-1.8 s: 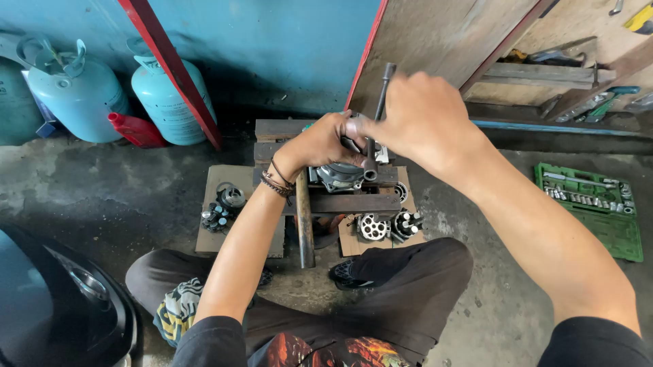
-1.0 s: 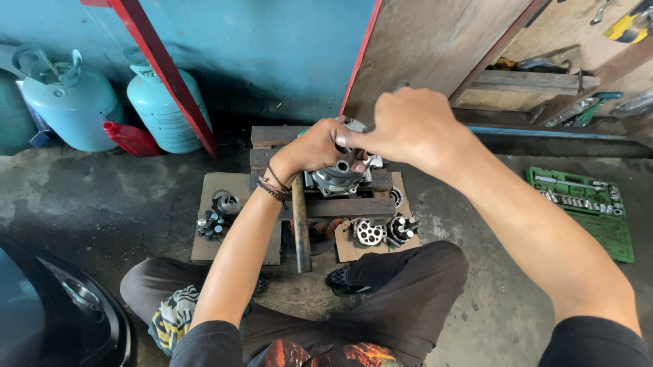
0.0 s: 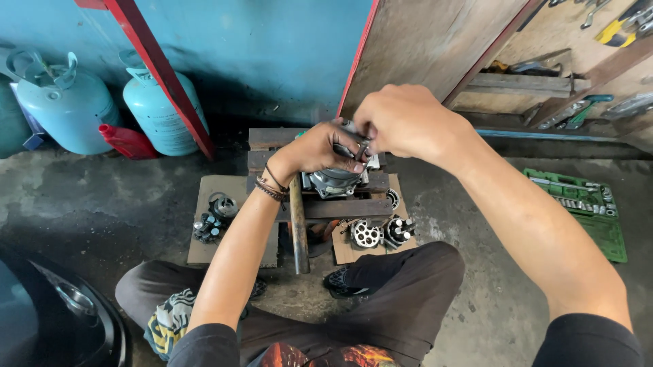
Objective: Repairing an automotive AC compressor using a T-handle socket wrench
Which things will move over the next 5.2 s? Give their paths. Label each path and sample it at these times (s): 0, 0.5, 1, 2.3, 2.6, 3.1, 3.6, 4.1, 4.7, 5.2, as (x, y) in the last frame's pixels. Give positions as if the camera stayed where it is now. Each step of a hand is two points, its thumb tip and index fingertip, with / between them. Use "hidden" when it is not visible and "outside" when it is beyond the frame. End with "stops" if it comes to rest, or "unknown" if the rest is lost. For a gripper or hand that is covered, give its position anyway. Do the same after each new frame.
Y-shaped three-way socket wrench: (371, 138) (375, 122) (361, 131) (372, 135) (368, 134) (372, 136) (366, 135) (362, 135) (365, 131) (368, 128)
right hand: (375, 152)/(372, 142) (380, 107)/(372, 111) (377, 132)/(361, 117) (376, 137)/(373, 153) (361, 129)/(378, 105) (374, 144)/(369, 154) (374, 154)/(368, 139) (368, 136)/(366, 146) (374, 139)/(368, 137) (366, 140)/(363, 132)

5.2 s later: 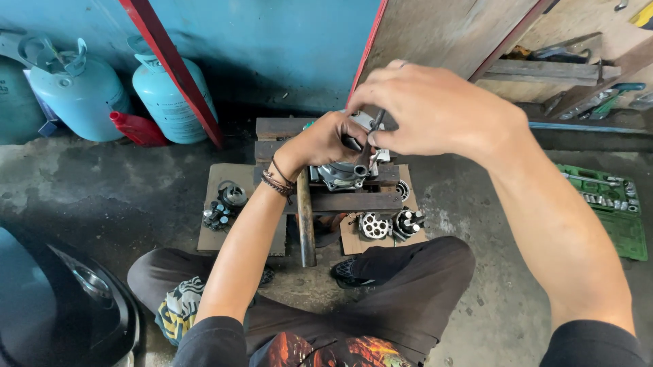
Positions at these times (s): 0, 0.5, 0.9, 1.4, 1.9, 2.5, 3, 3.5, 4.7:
right hand: (376, 135)/(373, 126) (388, 137)/(373, 138) (372, 111)/(371, 111) (385, 132)/(372, 145) (363, 129)/(400, 139) (370, 120)/(365, 133) (393, 141)/(377, 146) (358, 120)/(417, 118) (394, 143)/(378, 151)

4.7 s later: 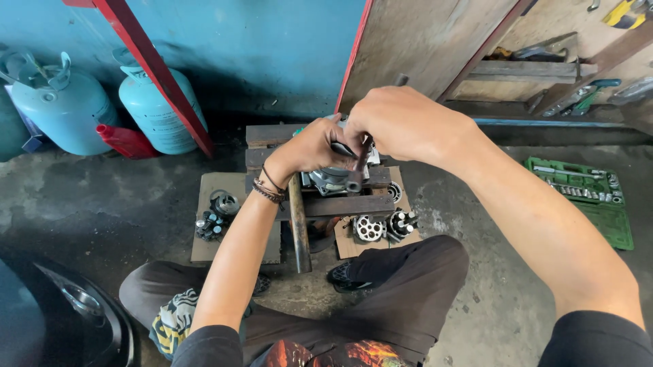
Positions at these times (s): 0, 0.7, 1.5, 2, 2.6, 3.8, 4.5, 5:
Y-shaped three-way socket wrench: (369, 136) (368, 133) (371, 128) (374, 128) (374, 113) (415, 172) (422, 191) (427, 176)
left hand: (357, 170)/(359, 157) (363, 175)/(365, 156) (362, 177)/(360, 157) (358, 171)/(357, 157) (358, 157)/(337, 152) (241, 126)/(246, 131) (256, 123)/(251, 121) (260, 137)/(254, 126)
right hand: (380, 145)/(365, 153) (374, 148)/(385, 137) (360, 143)/(394, 151) (383, 128)/(365, 141) (392, 115)/(365, 114) (414, 177)/(420, 166) (422, 195)/(427, 185) (425, 178)/(428, 168)

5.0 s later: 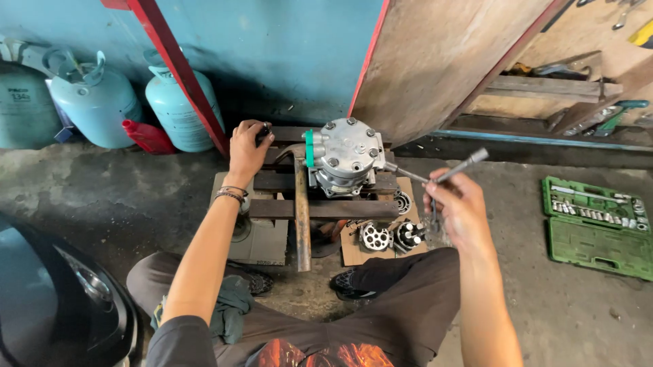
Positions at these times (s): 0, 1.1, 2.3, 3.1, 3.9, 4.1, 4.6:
Y-shaped three-way socket wrench: (432, 182) (386, 118) (386, 126) stops
left hand: (273, 137)/(268, 127) (376, 148)/(379, 150) (373, 155)/(384, 151) (370, 155)/(376, 151) (375, 156)/(368, 151) (371, 152)/(381, 144) (374, 152)/(376, 148)
right hand: (429, 185)/(434, 175) (383, 132)/(387, 148) (383, 138)/(389, 136) (379, 124)/(378, 107) (375, 134)/(371, 123) (374, 124)/(382, 117) (377, 124)/(393, 135)

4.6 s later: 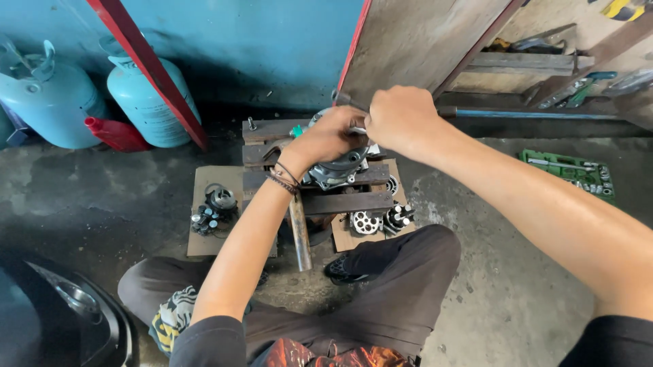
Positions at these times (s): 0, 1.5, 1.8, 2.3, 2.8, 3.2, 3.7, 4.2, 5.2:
Y-shaped three-way socket wrench: (377, 112) (378, 114) (379, 112) (387, 99) (381, 112) (382, 104) (378, 115) (387, 106) (381, 105)
left hand: (371, 144)/(372, 139) (365, 140)/(372, 136) (368, 144)/(366, 138) (364, 143)/(354, 139) (372, 146)/(373, 141) (363, 144)/(369, 136) (372, 148)/(372, 142) (369, 145)/(377, 135) (366, 143)/(371, 135)
right hand: (373, 113)/(389, 124) (379, 124)/(379, 113) (388, 120)/(377, 115) (377, 84)/(402, 77) (388, 120)/(378, 113) (378, 96)/(382, 92) (379, 126)/(370, 118) (383, 96)/(401, 90) (369, 102)/(413, 106)

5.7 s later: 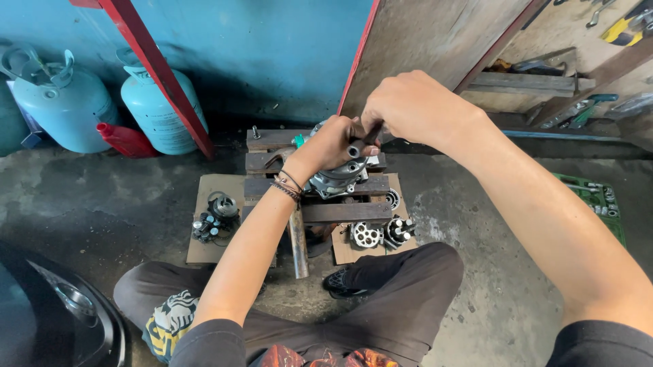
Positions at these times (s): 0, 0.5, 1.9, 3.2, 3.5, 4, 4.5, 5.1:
left hand: (370, 151)/(362, 152) (377, 154)/(361, 151) (373, 152)/(376, 146) (359, 150)/(367, 140) (373, 153)/(367, 143) (369, 153)/(378, 141) (358, 149)/(369, 144) (374, 154)/(375, 143)
right hand: (388, 127)/(379, 131) (366, 116)/(411, 143) (393, 129)/(386, 140) (366, 119)/(422, 125) (383, 128)/(370, 126) (361, 115)/(419, 107) (406, 120)/(384, 132) (403, 121)/(380, 116)

